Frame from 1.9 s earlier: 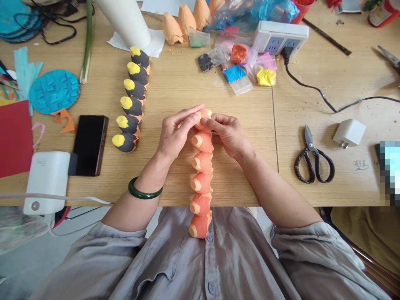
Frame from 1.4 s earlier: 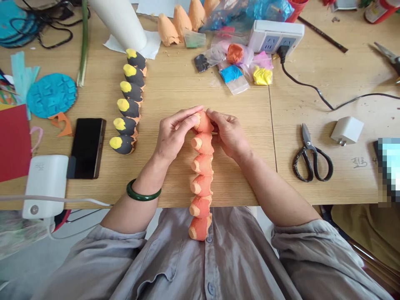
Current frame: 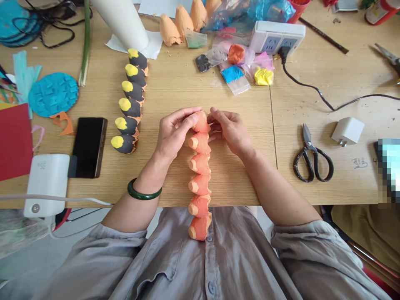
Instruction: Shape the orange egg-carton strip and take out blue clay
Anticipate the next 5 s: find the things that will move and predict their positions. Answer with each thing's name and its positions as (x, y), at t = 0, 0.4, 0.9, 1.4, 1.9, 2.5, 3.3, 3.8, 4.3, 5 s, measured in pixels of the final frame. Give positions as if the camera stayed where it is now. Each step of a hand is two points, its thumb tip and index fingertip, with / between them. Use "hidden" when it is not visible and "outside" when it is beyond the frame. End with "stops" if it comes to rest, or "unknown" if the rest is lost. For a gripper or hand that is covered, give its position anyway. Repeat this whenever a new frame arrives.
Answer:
orange clay-covered egg-carton strip: (200, 175) (198, 171) (194, 171) (186, 158) (183, 155) (196, 160) (195, 163) stops
small plastic bag of orange clay: (236, 54) (236, 54) (236, 54) (236, 54) (236, 54) (236, 54) (250, 42) (197, 116) (185, 104) (195, 112)
left hand: (200, 113)/(202, 110) (195, 110)/(198, 106) (189, 105)/(191, 102) (174, 93)/(176, 97) (169, 96)/(173, 95) (190, 107)/(186, 97) (182, 105)/(189, 101) (201, 115)/(197, 97) (183, 97)/(179, 86) (201, 118)/(206, 108)
right hand: (198, 98)/(208, 122) (214, 100)/(216, 105) (213, 100)/(214, 107) (215, 100)/(215, 104) (192, 112)/(200, 130) (232, 84)/(222, 80) (247, 50)/(247, 45) (201, 102)/(199, 104) (199, 104)/(203, 120) (202, 107)/(199, 121)

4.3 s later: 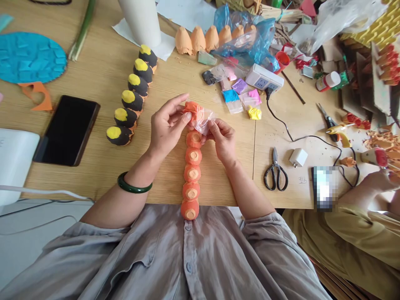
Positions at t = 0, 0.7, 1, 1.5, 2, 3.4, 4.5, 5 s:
small plastic bag of orange clay: (196, 115) (204, 124) (206, 124) (205, 124) (204, 123) (205, 124) (203, 125) (202, 127)
left hand: (194, 108)/(189, 95) (205, 128)/(209, 120) (204, 126)/(211, 119) (203, 126)/(211, 122) (207, 128)/(211, 119) (209, 129)/(212, 125) (207, 125)/(204, 128) (204, 123)/(204, 127)

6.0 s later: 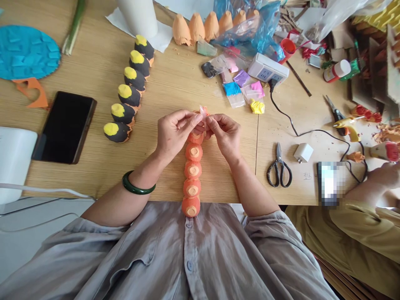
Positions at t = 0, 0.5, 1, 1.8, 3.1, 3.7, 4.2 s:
left hand: (206, 114)/(202, 122) (207, 114)/(201, 121) (200, 106)/(202, 121) (209, 116)/(201, 122) (204, 119)/(202, 127) (201, 110)/(195, 116) (191, 100)/(188, 117)
right hand: (205, 116)/(205, 125) (203, 117)/(205, 124) (214, 110)/(213, 122) (202, 115)/(205, 125) (217, 113)/(213, 117) (210, 113)/(211, 117) (207, 117)/(200, 115)

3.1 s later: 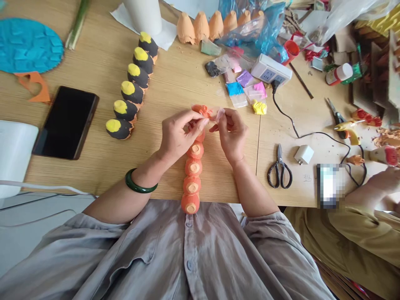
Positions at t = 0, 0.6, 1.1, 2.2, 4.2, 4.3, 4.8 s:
small plastic bag of orange clay: (205, 113) (201, 114) (198, 118) (195, 123) (186, 115) (185, 113) (183, 111)
small piece of orange clay: hidden hidden hidden hidden (214, 122) (214, 118) (226, 113)
left hand: (207, 118)/(204, 126) (204, 109)/(198, 115) (194, 98)/(191, 115) (189, 101)/(188, 124) (170, 92)/(166, 117) (171, 88)/(165, 116) (176, 86)/(167, 113)
right hand: (220, 112)/(216, 116) (214, 112)/(214, 116) (210, 116)/(203, 114) (198, 129)/(195, 122) (217, 102)/(213, 118) (217, 102)/(215, 116) (227, 98)/(222, 111)

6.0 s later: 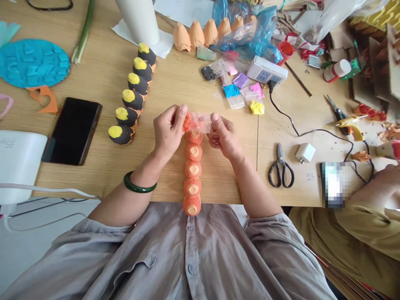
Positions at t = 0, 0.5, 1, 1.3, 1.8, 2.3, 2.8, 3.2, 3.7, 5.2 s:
small plastic bag of orange clay: (194, 122) (195, 126) (194, 125) (189, 138) (191, 131) (197, 115) (237, 81) stops
left hand: (190, 102)/(181, 124) (192, 111)/(191, 118) (199, 114)/(194, 126) (207, 125)/(197, 132) (201, 120)/(195, 129) (185, 106)/(191, 113) (191, 113)/(192, 107) (199, 126)/(196, 103) (190, 119)/(187, 101) (209, 127)/(210, 123)
right hand: (206, 106)/(207, 124) (196, 118)/(207, 134) (198, 120)/(205, 134) (193, 128)/(204, 140) (196, 125)/(202, 136) (211, 110)/(214, 127) (245, 83)/(244, 98) (222, 105)/(220, 112) (209, 113)/(211, 127) (205, 110)/(210, 130)

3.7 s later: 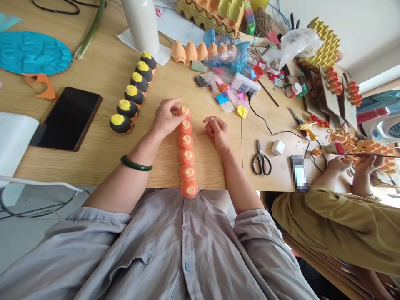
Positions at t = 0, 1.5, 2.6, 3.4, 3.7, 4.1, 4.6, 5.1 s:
small piece of orange clay: hidden (197, 120) (201, 116) (201, 113) (203, 112) (198, 111) (200, 116) (198, 117)
left hand: (184, 118)/(183, 102) (203, 120)/(205, 118) (200, 112)/(200, 117) (203, 115)/(201, 107) (200, 113)/(205, 111) (203, 115)/(205, 112) (198, 117)/(203, 110) (198, 118)/(203, 113)
right hand: (204, 109)/(204, 122) (201, 107)/(204, 124) (203, 114)/(200, 115) (204, 111)/(204, 117) (203, 112)/(199, 117) (202, 111)/(198, 120) (200, 114)/(201, 113) (203, 111)/(201, 119)

